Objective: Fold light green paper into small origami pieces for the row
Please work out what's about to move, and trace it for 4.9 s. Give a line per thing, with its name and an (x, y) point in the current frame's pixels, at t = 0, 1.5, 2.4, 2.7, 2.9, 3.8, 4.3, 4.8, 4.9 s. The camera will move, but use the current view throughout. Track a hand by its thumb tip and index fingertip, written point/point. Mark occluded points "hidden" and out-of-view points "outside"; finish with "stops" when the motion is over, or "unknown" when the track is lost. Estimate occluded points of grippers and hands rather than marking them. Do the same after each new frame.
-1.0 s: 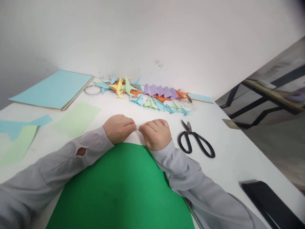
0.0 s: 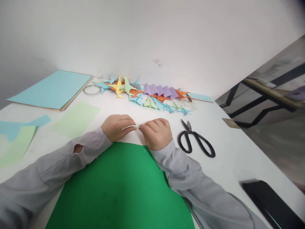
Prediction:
folded light green paper: (136, 127) (136, 128) (141, 127) (140, 126) (139, 130) (138, 139) (137, 142) (139, 144) (140, 146)
left hand: (136, 129)/(136, 127) (135, 128)/(136, 130) (140, 121)/(139, 124) (135, 112)/(137, 119) (141, 120)/(139, 123) (142, 135)/(137, 131) (138, 145)/(142, 144) (138, 145)/(142, 146) (138, 145)/(142, 147)
right hand: (143, 126)/(141, 128) (140, 128)/(138, 128) (139, 127)/(138, 129) (137, 126)/(137, 128) (135, 127)/(136, 129) (135, 137)/(135, 136) (145, 145)/(140, 143) (143, 147)/(139, 144) (143, 147)/(139, 145)

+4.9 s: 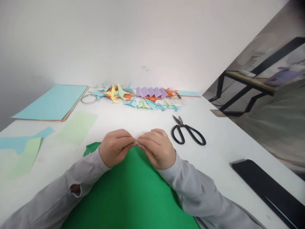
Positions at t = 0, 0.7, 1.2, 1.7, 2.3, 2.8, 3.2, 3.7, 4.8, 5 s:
folded light green paper: (136, 142) (140, 140) (142, 138) (142, 139) (140, 139) (143, 141) (142, 141) (141, 140) (140, 141) (139, 141)
right hand: (139, 143)/(136, 142) (140, 142)/(138, 137) (141, 140)/(140, 135) (140, 141)/(139, 137) (141, 140)/(141, 136) (136, 144)/(137, 139) (137, 143)/(136, 141) (137, 142)/(138, 141) (138, 141)/(139, 141) (141, 138)/(141, 137)

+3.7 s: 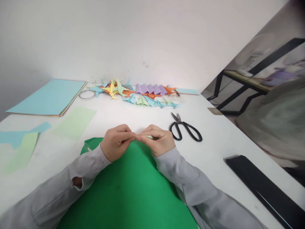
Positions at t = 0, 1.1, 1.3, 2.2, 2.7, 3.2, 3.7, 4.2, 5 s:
folded light green paper: (140, 135) (138, 136) (137, 136) (139, 140) (138, 140) (139, 144) (140, 145) (139, 143) (137, 134)
left hand: (135, 136)/(140, 137) (135, 137)/(137, 142) (135, 136)/(137, 139) (139, 140)/(135, 144) (140, 139)/(133, 144) (141, 141)/(132, 148) (141, 143)/(134, 149) (140, 141)/(139, 143) (135, 131)/(133, 130)
right hand: (136, 137)/(137, 136) (137, 137)/(138, 136) (139, 133)/(140, 133) (139, 133)/(140, 137) (138, 132)/(138, 137) (135, 137)/(138, 139) (138, 136)/(145, 143) (135, 136)/(140, 141) (138, 126)/(143, 134)

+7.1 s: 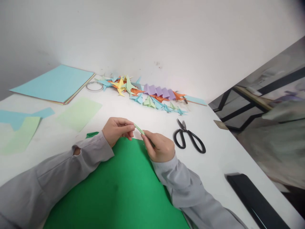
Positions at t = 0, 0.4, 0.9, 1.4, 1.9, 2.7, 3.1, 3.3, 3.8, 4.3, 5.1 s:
folded light green paper: (141, 131) (140, 131) (141, 131) (140, 131) (142, 131) (142, 142) (139, 148) (134, 149) (132, 150) (131, 152) (138, 139)
left hand: (139, 127)/(136, 128) (139, 127)/(136, 129) (138, 127)/(136, 130) (138, 128)/(135, 130) (140, 129)/(137, 130) (141, 134)/(140, 132) (143, 132)/(143, 136) (143, 133)/(143, 139) (146, 141)/(143, 145) (146, 143)/(140, 150) (143, 140)/(143, 144)
right hand: (144, 136)/(141, 132) (144, 137)/(141, 133) (145, 137)/(141, 133) (145, 137)/(141, 134) (146, 136)/(144, 132) (141, 138)/(140, 141) (141, 137)/(139, 140) (148, 133)/(146, 136) (145, 135)/(144, 138) (146, 136)/(146, 139) (144, 137)/(144, 139)

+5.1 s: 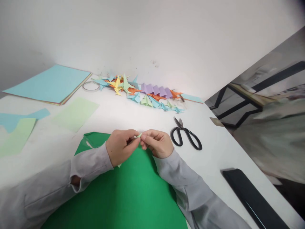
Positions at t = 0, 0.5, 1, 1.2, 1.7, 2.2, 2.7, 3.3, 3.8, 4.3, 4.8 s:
folded light green paper: (135, 138) (133, 140) (123, 155) (123, 155) (124, 154) (124, 155) (125, 156) (125, 155) (124, 157) stops
left hand: (140, 139)/(140, 143) (139, 139)/(138, 149) (142, 135)/(141, 142) (143, 135)/(141, 142) (142, 135)/(141, 143) (143, 135)/(140, 144) (148, 136)/(141, 144) (145, 136)/(141, 144) (149, 137)/(142, 144) (148, 137)/(141, 144) (146, 137)/(142, 145)

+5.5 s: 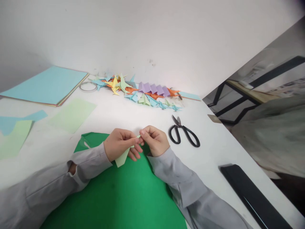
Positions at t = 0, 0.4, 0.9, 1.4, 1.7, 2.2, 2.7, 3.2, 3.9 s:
folded light green paper: (125, 153) (125, 152) (131, 146) (133, 143) (134, 146) (133, 142) (134, 140) (135, 136) (136, 136)
left hand: (146, 140)/(141, 145) (146, 139)/(140, 144) (147, 140)/(142, 144) (146, 142)/(143, 147) (148, 144)/(144, 152) (145, 140)/(143, 146) (144, 139)/(142, 146) (139, 138)/(140, 145) (136, 138)/(138, 146)
right hand: (139, 130)/(141, 137) (144, 126)/(140, 134) (146, 125)/(148, 136) (135, 135)/(140, 139) (138, 135)/(144, 142) (142, 128)/(140, 137) (147, 124)/(140, 134) (141, 129)/(138, 133) (146, 127)/(135, 132)

